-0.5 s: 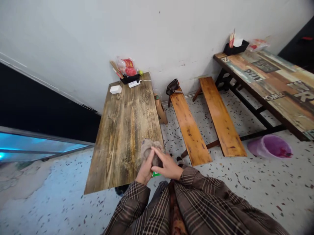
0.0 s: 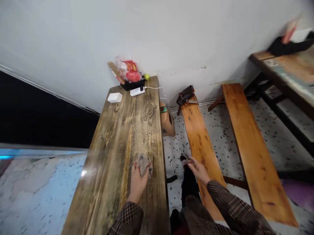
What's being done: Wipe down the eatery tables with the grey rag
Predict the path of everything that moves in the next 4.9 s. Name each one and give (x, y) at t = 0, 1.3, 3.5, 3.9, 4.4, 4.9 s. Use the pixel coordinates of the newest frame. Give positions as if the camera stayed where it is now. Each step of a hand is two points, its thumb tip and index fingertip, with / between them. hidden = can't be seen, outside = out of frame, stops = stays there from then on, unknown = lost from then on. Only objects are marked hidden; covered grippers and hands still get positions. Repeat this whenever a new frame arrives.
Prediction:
grey rag: hidden (147, 140) (182, 104) (191, 106) (168, 116) (133, 170)
smartphone in green case: (164, 109) (168, 105) (142, 119) stops
dark brown handbag with strap: (186, 95) (186, 95) (185, 94) (187, 103) (155, 116) (116, 159)
right hand: (188, 163)/(187, 155) (171, 106)/(171, 105) (180, 99)/(182, 102) (190, 100)/(190, 104) (161, 112)/(161, 124) (124, 178)/(126, 181)

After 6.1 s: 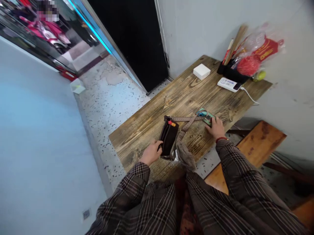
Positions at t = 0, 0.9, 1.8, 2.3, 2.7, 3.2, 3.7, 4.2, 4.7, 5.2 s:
smartphone in green case: (206, 117) (214, 132) (189, 148) (184, 144) (179, 145) (172, 146) (174, 150) (180, 145) (179, 145) (173, 139)
dark brown handbag with strap: (169, 138) (169, 137) (168, 139) (168, 141) (164, 138) (162, 135) (166, 135) (168, 134) stops
left hand: (161, 148)/(164, 143) (163, 142)/(163, 134) (188, 151)/(188, 147) (168, 144)/(168, 139) (161, 145)/(161, 140) (165, 146)/(166, 142) (160, 146)/(163, 141) (159, 145)/(161, 140) (161, 146)/(162, 142) (162, 147)/(163, 142)
right hand: (207, 125)/(212, 117) (216, 140)/(212, 137) (196, 149)/(192, 143) (188, 143)/(183, 140) unknown

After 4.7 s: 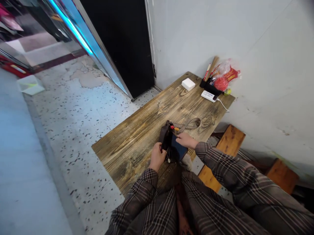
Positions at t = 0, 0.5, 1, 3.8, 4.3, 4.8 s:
grey rag: (186, 162) (186, 162) hidden hidden (224, 160) (210, 172)
smartphone in green case: (179, 148) (172, 143) hidden hidden hidden hidden
dark brown handbag with strap: (167, 140) (166, 138) (166, 140) (182, 107) stops
left hand: (163, 150)/(164, 146) (163, 150)/(164, 145) (161, 148)/(161, 143) (206, 131)/(211, 123) (208, 133)/(210, 125) (160, 170)/(160, 162)
right hand: (177, 139)/(178, 144) (171, 135)/(172, 139) (165, 134)/(166, 133) unknown

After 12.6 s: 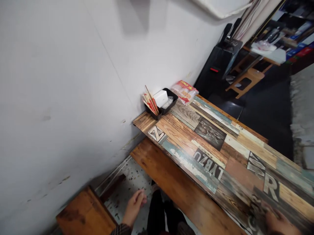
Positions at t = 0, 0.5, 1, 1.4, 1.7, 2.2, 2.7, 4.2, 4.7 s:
grey rag: (260, 208) (171, 119) (271, 125) (212, 105) (261, 125) (226, 119) (252, 119) (205, 108) (205, 108)
red and clear packet of plastic cups: (184, 91) (184, 91) (184, 91) (184, 91) (184, 91) (184, 91) (184, 91) (205, 79) (175, 121)
left hand: (144, 188)/(145, 188) (168, 147)/(167, 145) (194, 133)/(192, 126) (193, 133)/(192, 125) (195, 131)/(193, 124) (194, 132)/(193, 124) (191, 134)/(191, 126) (194, 135)/(190, 125) (172, 122)/(172, 121)
right hand: (254, 186)/(250, 176) (166, 130)/(164, 124) (246, 132)/(248, 122) (200, 106)/(199, 101) (254, 134)/(256, 130) (210, 124)/(208, 120) (242, 117)/(241, 115) (208, 86)/(208, 84) (201, 133)/(201, 121)

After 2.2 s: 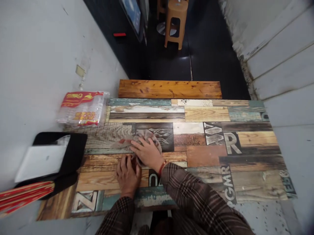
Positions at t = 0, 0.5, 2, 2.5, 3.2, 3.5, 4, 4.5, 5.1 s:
grey rag: (147, 140) (175, 116) (91, 168) (91, 168) (65, 115) (101, 135) (171, 173) (147, 179) outside
red and clear packet of plastic cups: (83, 108) (83, 108) (77, 93) (93, 180) (100, 187) (98, 191) (77, 120) (80, 128) (80, 128)
left hand: (136, 164)/(129, 155) (134, 168)/(128, 159) (132, 176)/(123, 163) (76, 208)/(91, 186) (78, 216)/(99, 194) (78, 219)/(95, 200) (68, 134)/(87, 125) (67, 215)/(85, 201) outside
right hand: (142, 148)/(136, 144) (172, 106)/(173, 101) (81, 114)/(84, 105) (137, 169)/(126, 158) (68, 122)/(70, 115) unknown

